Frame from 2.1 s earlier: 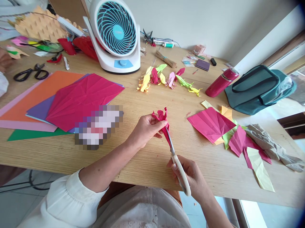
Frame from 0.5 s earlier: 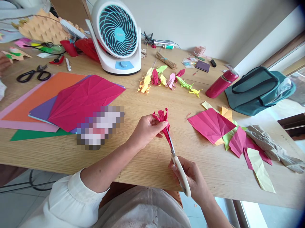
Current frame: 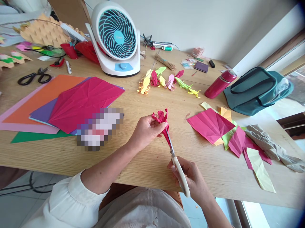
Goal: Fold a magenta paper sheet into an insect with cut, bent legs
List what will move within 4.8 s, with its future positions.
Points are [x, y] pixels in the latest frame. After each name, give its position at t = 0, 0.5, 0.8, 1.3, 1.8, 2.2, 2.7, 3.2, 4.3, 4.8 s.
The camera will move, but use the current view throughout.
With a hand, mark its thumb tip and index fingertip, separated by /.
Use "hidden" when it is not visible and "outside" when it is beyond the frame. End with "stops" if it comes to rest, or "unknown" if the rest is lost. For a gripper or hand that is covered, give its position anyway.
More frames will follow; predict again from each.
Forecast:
white-handled scissors: [176, 163] [176, 162] [176, 162] [176, 162] [176, 162] [177, 162] [177, 162] [177, 162] [177, 163] [223, 153]
left hand: [170, 123]/[166, 124] [170, 124]/[165, 126] [170, 124]/[166, 124] [170, 124]/[165, 125] [169, 124]/[165, 126] [169, 124]/[165, 126] [170, 125]/[165, 126] [171, 123]/[165, 125] [169, 122]/[164, 123] [168, 119]/[161, 120]
right hand: [169, 164]/[171, 174] [168, 166]/[172, 175] [169, 165]/[173, 174] [168, 165]/[173, 175] [169, 165]/[173, 175] [168, 164]/[171, 174] [169, 164]/[172, 174] [169, 164]/[171, 174] [169, 165]/[174, 176] [216, 162]/[219, 165]

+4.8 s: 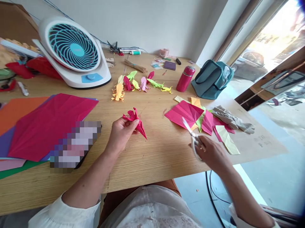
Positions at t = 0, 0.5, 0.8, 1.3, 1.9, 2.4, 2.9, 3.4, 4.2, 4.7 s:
magenta origami insect: [136, 122] [138, 123] [139, 124] [143, 127] [145, 128] [143, 127] [145, 128] [148, 131] [144, 129] [145, 129]
white-handled scissors: [193, 136] [201, 122] [197, 125] stops
left hand: [141, 120]/[138, 122] [142, 122]/[140, 123] [143, 124]/[141, 125] [145, 127]/[141, 132] [147, 128]/[142, 132] [147, 127]/[143, 131] [149, 128]/[144, 131] [153, 131]/[149, 135] [152, 129]/[146, 132] [151, 130]/[147, 133]
right hand: [192, 145]/[196, 147] [201, 128]/[206, 130] [194, 129]/[195, 129] [150, 140]/[150, 146] [149, 139]/[151, 145] [154, 142]/[159, 148] [151, 139]/[149, 137] [149, 135]/[153, 140] [155, 138]/[152, 137] [151, 143]/[144, 139]

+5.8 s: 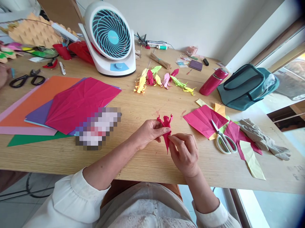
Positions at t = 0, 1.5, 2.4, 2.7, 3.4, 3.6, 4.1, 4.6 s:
left hand: [175, 130]/[169, 131] [175, 135]/[170, 136] [172, 135]/[168, 134] [170, 134]/[166, 135] [171, 134]/[165, 136] [171, 135]/[168, 135] [167, 134]/[160, 135] [167, 135]/[160, 136]
right hand: [172, 142]/[168, 137] [176, 138]/[174, 139] [176, 133]/[178, 136] [175, 133]/[177, 133] [173, 133]/[176, 130] [173, 133]/[176, 132] [172, 134]/[175, 130] [171, 135]/[176, 131]

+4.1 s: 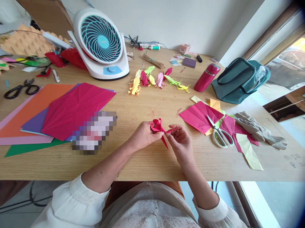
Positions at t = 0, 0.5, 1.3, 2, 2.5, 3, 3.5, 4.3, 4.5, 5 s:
magenta origami insect: [159, 127] [159, 128] [161, 129] [164, 130] [167, 134] [172, 134] [177, 135] [178, 133] [178, 133] [176, 132]
left hand: [162, 133]/[155, 135] [162, 134]/[155, 135] [168, 135]/[164, 135] [166, 133]/[165, 134] [167, 136]/[164, 131] [166, 138]/[163, 136] [168, 137]/[171, 138] [169, 136]/[168, 138] [168, 135]/[167, 136] [169, 134]/[163, 135]
right hand: [166, 133]/[170, 129] [166, 134]/[171, 129] [167, 133]/[172, 129] [165, 135]/[170, 127] [167, 135]/[166, 133] [168, 133]/[168, 133] [171, 131]/[171, 134] [173, 130]/[173, 137] [172, 130]/[171, 135] [170, 131]/[169, 133]

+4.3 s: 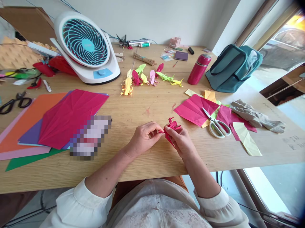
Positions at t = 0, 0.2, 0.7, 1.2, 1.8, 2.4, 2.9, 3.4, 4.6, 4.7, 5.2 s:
magenta origami insect: [172, 129] [171, 128] [170, 128] [170, 127] [169, 127] [170, 124] [166, 125] [164, 126] [157, 129] [154, 126] [152, 123]
left hand: [163, 132]/[162, 134] [162, 131]/[162, 133] [164, 130]/[158, 132] [163, 131]/[160, 132] [161, 130]/[157, 131] [163, 129]/[159, 124] [163, 128]/[159, 123] [164, 131]/[161, 126] [165, 139]/[161, 134] [163, 135]/[158, 131] [161, 130]/[157, 129]
right hand: [165, 126]/[168, 133] [165, 126]/[165, 131] [164, 127]/[164, 129] [164, 126]/[163, 130] [163, 128]/[162, 128] [162, 128]/[164, 127] [165, 127]/[162, 126] [164, 128]/[164, 130] [161, 131]/[162, 133] [164, 127]/[163, 130] [160, 131]/[162, 131]

